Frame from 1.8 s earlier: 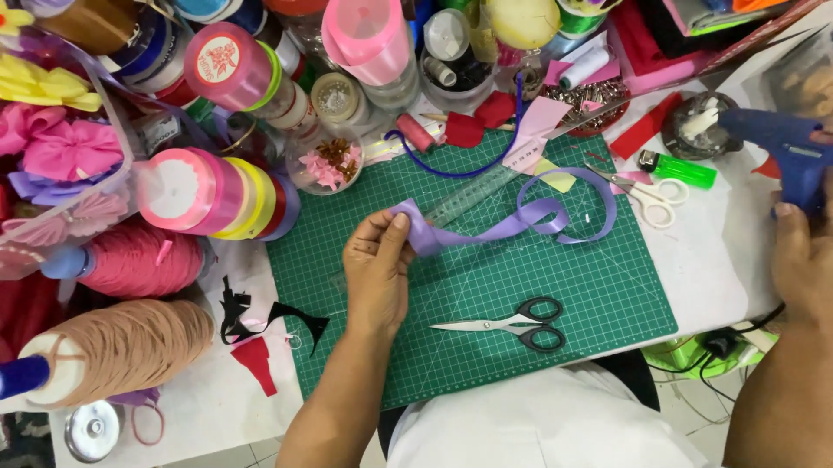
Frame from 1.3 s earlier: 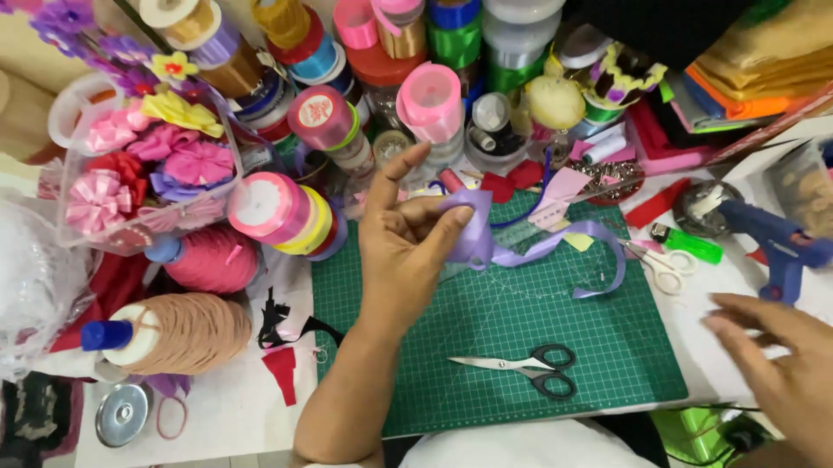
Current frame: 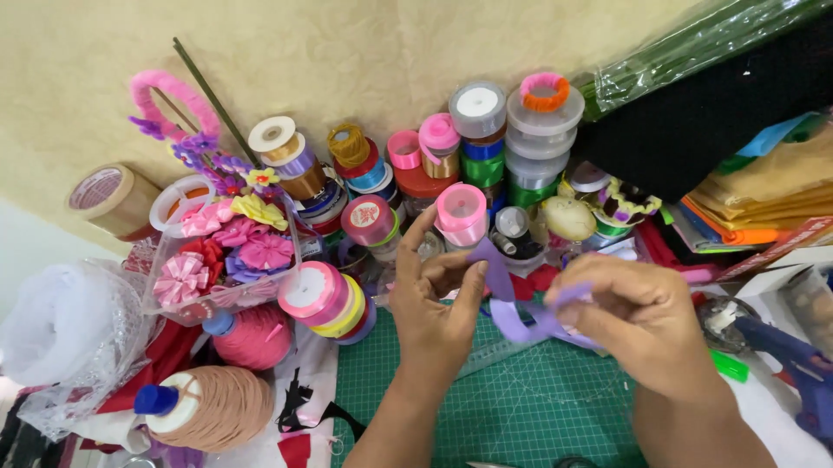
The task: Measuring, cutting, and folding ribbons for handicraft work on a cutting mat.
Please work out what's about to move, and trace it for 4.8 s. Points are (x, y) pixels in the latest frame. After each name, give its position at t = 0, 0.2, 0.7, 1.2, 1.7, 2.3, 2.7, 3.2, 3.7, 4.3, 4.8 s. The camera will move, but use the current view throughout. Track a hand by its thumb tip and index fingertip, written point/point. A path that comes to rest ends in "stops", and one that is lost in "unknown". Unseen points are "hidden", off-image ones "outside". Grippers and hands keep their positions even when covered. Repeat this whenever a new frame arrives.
long purple satin ribbon: (527, 325) (527, 342) (521, 315) (522, 321) (515, 315) (492, 317) (485, 321) (488, 319) (493, 312) (520, 276) (529, 274)
left hand: (484, 266)/(436, 210) (504, 284)/(464, 219) (500, 285)/(471, 225) (518, 296)/(470, 223) (507, 287)/(458, 225) (432, 245)/(371, 208) (408, 240)/(351, 207) (406, 239)/(381, 218) (408, 242)/(345, 206) (401, 244)/(335, 206) (410, 262)/(369, 207)
right hand: (556, 310)/(552, 308) (532, 322)/(537, 333) (528, 287)/(537, 300) (529, 287)/(534, 299) (516, 294)/(514, 269) (481, 293)/(478, 294) (473, 303)/(472, 298) (470, 303)/(467, 299) (474, 302)/(473, 297) (510, 268)/(509, 260) (528, 265)/(525, 263)

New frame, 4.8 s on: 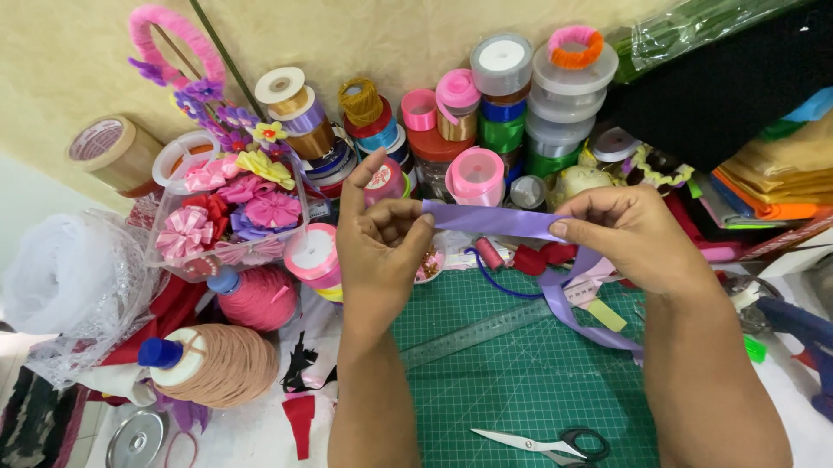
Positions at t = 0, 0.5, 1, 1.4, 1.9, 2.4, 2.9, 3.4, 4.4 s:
black-handled scissors: (549, 447) (549, 447) (549, 447) (552, 449) (556, 450) (572, 413) (561, 365) (560, 349) (561, 347)
long purple satin ribbon: (553, 237) (540, 289) (546, 289) (543, 278) (535, 288) (534, 294) (541, 292) stops
left hand: (428, 218)/(386, 157) (525, 288)/(521, 252) (517, 272)/(504, 281) (496, 251)/(488, 259) (495, 253)/(477, 261) (494, 257)/(477, 266) (506, 263)/(491, 271) (519, 273)/(509, 280) (521, 274)/(510, 282)
right hand: (551, 229)/(547, 227) (520, 277)/(525, 286) (536, 265)/(532, 247) (593, 463)/(591, 443) outside/(587, 460) (600, 443)/(608, 444) (562, 405)/(554, 391) (562, 387)/(554, 377) (559, 388)/(561, 381)

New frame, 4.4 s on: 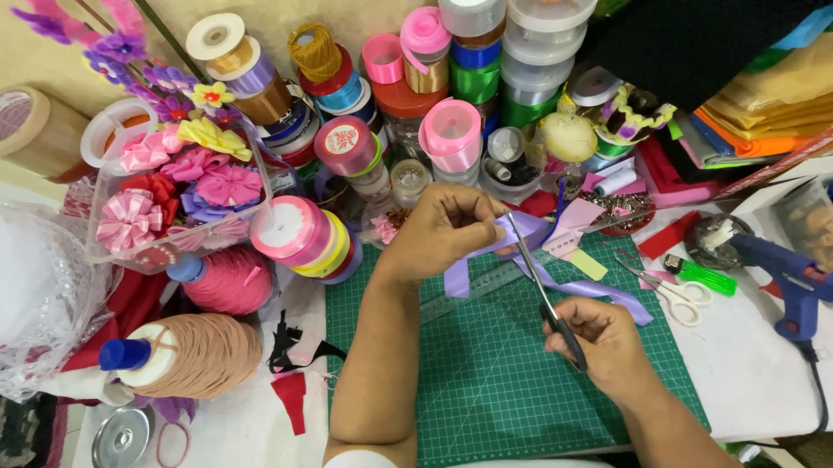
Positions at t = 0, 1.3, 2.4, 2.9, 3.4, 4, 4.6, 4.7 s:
black-handled scissors: (547, 302) (520, 350) stops
long purple satin ribbon: (531, 247) (542, 281) (515, 252) (520, 265) (527, 245) (530, 246) stops
short purple ribbon pieces: hidden (461, 191) (526, 216) (533, 225) (535, 210) stops
left hand: (504, 232)/(493, 242) (472, 168)/(475, 174) (531, 187)/(533, 183) (546, 194)/(547, 187) (541, 193)/(533, 169) (547, 190)/(534, 164) (547, 194)/(536, 169) (551, 208)/(542, 181)
right hand: (545, 341)/(547, 333) (574, 278)/(560, 250) (536, 196)/(536, 166) (541, 187)/(545, 175) (544, 182)/(549, 171) (543, 179)/(548, 156) (544, 177)/(549, 161) (548, 173)/(552, 159)

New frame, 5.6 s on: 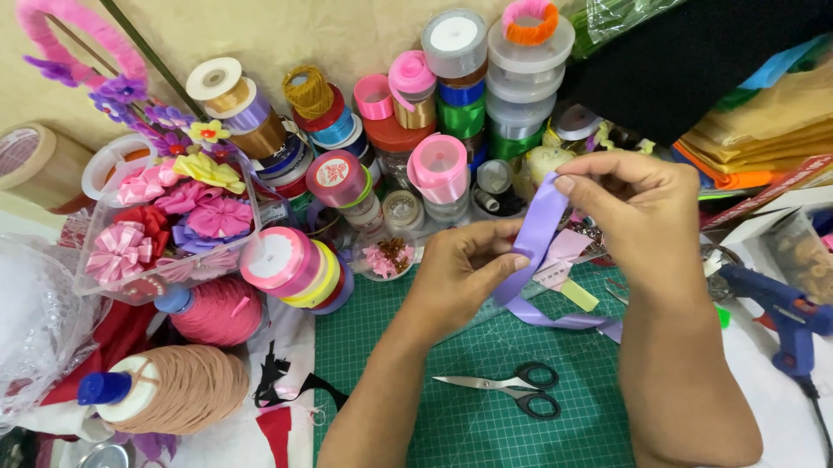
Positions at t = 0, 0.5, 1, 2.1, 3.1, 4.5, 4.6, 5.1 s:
long purple satin ribbon: (510, 296) (515, 294) (522, 294) (522, 283) (509, 272) (491, 242) stops
short purple ribbon pieces: (536, 230) (566, 222) (579, 220) (543, 235) (504, 233) (423, 196) stops
left hand: (529, 262)/(534, 226) (539, 261)/(531, 250) (545, 257)/(539, 249) (535, 247)/(533, 218) (493, 216)/(490, 207) (377, 180)/(370, 176) (378, 180)/(371, 177) (382, 182)/(377, 183)
right hand: (558, 178)/(561, 168) (612, 156)/(618, 145) (626, 149)/(632, 142) (557, 189)/(558, 182) (504, 215)/(498, 180) (473, 237)/(472, 232) (474, 235)/(474, 231) (477, 237)/(479, 234)

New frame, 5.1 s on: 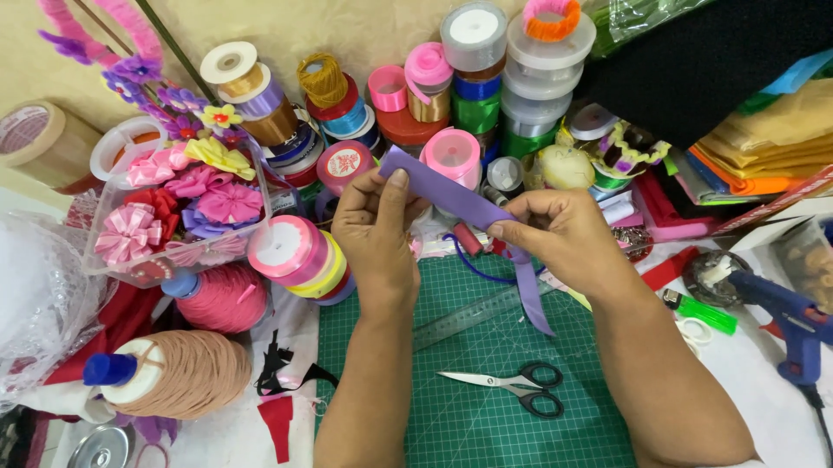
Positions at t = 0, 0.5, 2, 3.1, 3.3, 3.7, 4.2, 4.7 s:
black-handled scissors: (510, 383) (510, 383) (513, 348) (501, 287) (501, 287) (502, 286) (507, 288) (522, 388)
long purple satin ribbon: (510, 239) (511, 237) (477, 207) (508, 212) (509, 212) (511, 214) (484, 263) (484, 263)
short purple ribbon pieces: (444, 192) (447, 197) (417, 185) (436, 202) (437, 203) (438, 205) (443, 204) (409, 188)
left hand: (398, 174)/(393, 176) (504, 219)/(484, 180) (429, 182)/(414, 162) (462, 197)/(441, 178) (465, 197)/(444, 179) (465, 198)/(444, 179) (468, 198)/(448, 180) (434, 187)/(433, 172)
right hand: (491, 233)/(493, 231) (493, 234)/(492, 231) (516, 383)/(509, 375) (491, 318)/(488, 311) (490, 316)/(488, 312) (490, 317)/(493, 318) (497, 314)/(505, 327) (543, 411)/(544, 400)

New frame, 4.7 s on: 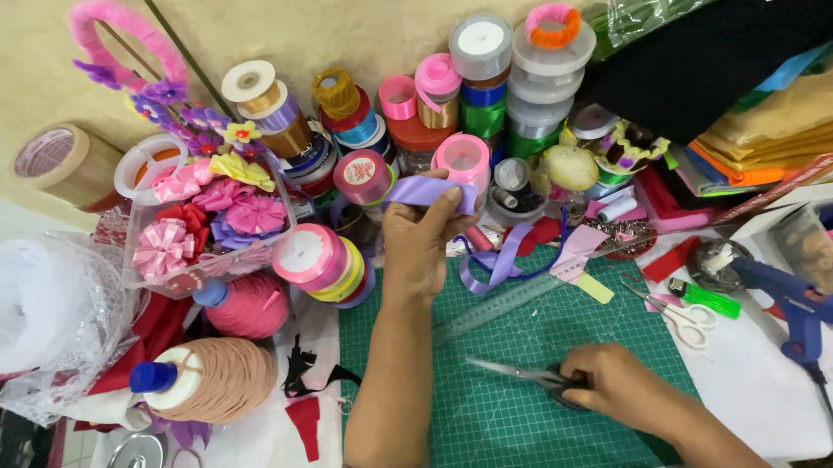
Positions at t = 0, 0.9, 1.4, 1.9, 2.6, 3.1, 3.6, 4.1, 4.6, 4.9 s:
long purple satin ribbon: (498, 264) (508, 212) (550, 215) (551, 207) (541, 215) (539, 228) (537, 229) (533, 229) stops
short purple ribbon pieces: (428, 192) (462, 205) (484, 203) (472, 194) (425, 189) (443, 194) (427, 193) (424, 193) stops
left hand: (453, 191)/(449, 176) (502, 226)/(494, 207) (534, 227)/(508, 183) (526, 206)/(495, 188) (465, 182)/(450, 176) (505, 204)/(469, 163) (500, 199)/(453, 154) (498, 197)/(448, 150) stops
right hand: (561, 398)/(561, 388) (508, 205)/(507, 195) (540, 215)/(538, 210) (535, 216)/(532, 212) (530, 218)/(537, 217) (520, 219)/(521, 223) (525, 227)/(518, 230) (523, 231)/(514, 229) stops

